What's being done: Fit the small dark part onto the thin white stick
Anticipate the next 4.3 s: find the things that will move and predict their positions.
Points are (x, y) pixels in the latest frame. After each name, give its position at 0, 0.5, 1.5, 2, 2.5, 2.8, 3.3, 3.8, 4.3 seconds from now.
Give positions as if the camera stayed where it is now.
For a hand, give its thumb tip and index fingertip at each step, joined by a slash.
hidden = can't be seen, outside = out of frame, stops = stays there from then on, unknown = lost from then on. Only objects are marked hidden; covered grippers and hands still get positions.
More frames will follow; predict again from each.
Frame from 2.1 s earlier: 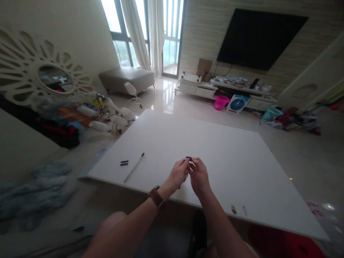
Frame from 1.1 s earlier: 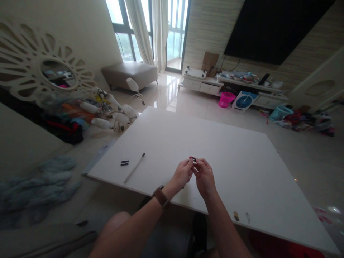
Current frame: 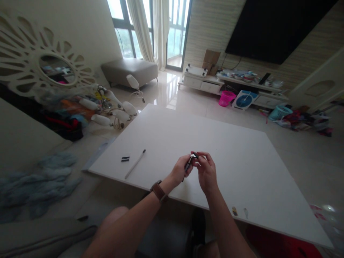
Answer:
black and silver razor handle: (188, 166) (190, 166) (197, 162) (192, 158) (188, 160) (188, 155) (189, 154) (193, 157) (194, 159)
left hand: (189, 153)/(194, 166) (194, 157)/(194, 168) (201, 165)/(202, 169) (196, 159)/(199, 161) (197, 158)/(195, 160) (192, 156)/(194, 158) (191, 155)/(193, 159) (194, 158)/(196, 162) (196, 159)/(196, 165)
right hand: (199, 157)/(198, 154) (203, 157)/(198, 155) (205, 157)/(201, 154) (205, 157)/(202, 155) (205, 156)/(202, 155) (204, 156)/(203, 154) (208, 156)/(208, 155) (203, 155)/(202, 153) (199, 156)/(199, 156)

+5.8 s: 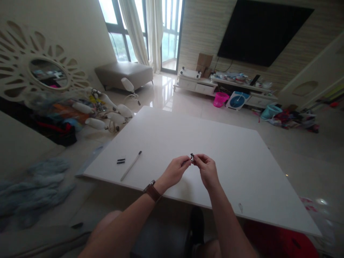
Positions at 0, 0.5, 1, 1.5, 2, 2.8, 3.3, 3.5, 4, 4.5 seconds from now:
black and silver razor handle: (189, 161) (187, 158) (183, 159) (167, 163) (164, 170) stops
small dark razor cartridge: (192, 157) (193, 160) (202, 153) (202, 155) (204, 153) (201, 154) (197, 156) (196, 157) (196, 154) (193, 156)
thin white toothbrush with dark bristles: (131, 166) (131, 166) (131, 166) (131, 166) (138, 165) (148, 165) (159, 165) (158, 165) (159, 163) (168, 160)
left hand: (192, 161)/(192, 168) (189, 163)/(188, 170) (186, 162)/(187, 167) (162, 166)/(163, 166) (151, 159)/(149, 155) (148, 161)/(150, 161) (164, 167)/(161, 161) (161, 171)/(160, 162) (155, 170)/(158, 164) (173, 159)/(171, 162)
right hand: (194, 156)/(193, 157) (194, 159)/(194, 157) (200, 155)/(203, 153) (201, 157)/(204, 155) (203, 155)/(205, 153) (200, 155)/(202, 154) (196, 158)/(198, 156) (195, 160)/(198, 157) (195, 156)/(197, 154) (193, 158)/(195, 157)

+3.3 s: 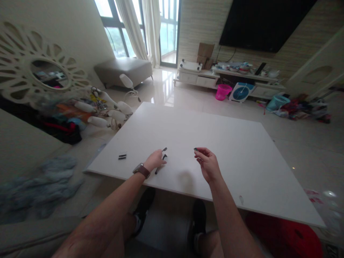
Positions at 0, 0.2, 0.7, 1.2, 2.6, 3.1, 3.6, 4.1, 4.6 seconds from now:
small dark razor cartridge: (196, 150) (195, 151) (195, 147) (192, 150) (184, 152) (182, 153) (180, 149) (180, 151) (181, 152)
thin white toothbrush with dark bristles: (157, 159) (157, 159) (157, 158) (164, 153) (175, 155) (200, 153) (191, 156) (196, 155) (192, 158)
left hand: (164, 162)/(162, 156) (162, 165)/(161, 157) (156, 165)/(159, 159) (172, 153)/(171, 156) (186, 160)/(187, 162) (183, 156)/(182, 157) (180, 151)/(180, 151) (181, 153)/(181, 153) (181, 154)/(182, 153)
right hand: (194, 151)/(197, 150) (194, 153)/(196, 151) (193, 149)/(195, 148) (191, 152)/(194, 150) (183, 150)/(183, 151) (203, 142)/(204, 144) (186, 155)/(187, 157) (190, 151)/(190, 153) (187, 154)/(188, 156)

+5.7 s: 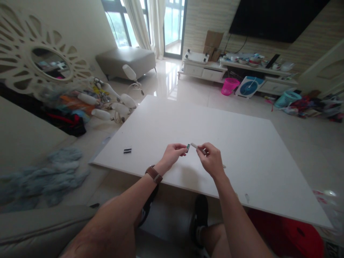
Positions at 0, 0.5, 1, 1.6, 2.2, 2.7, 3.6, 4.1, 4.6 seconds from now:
right hand: (198, 150)/(198, 151) (197, 150)/(197, 152) (195, 151)/(195, 153) (196, 150)/(196, 152) (197, 150)/(197, 152) (194, 152)/(195, 155) (195, 152)/(196, 153) (193, 156)/(194, 158) (196, 151)/(196, 153)

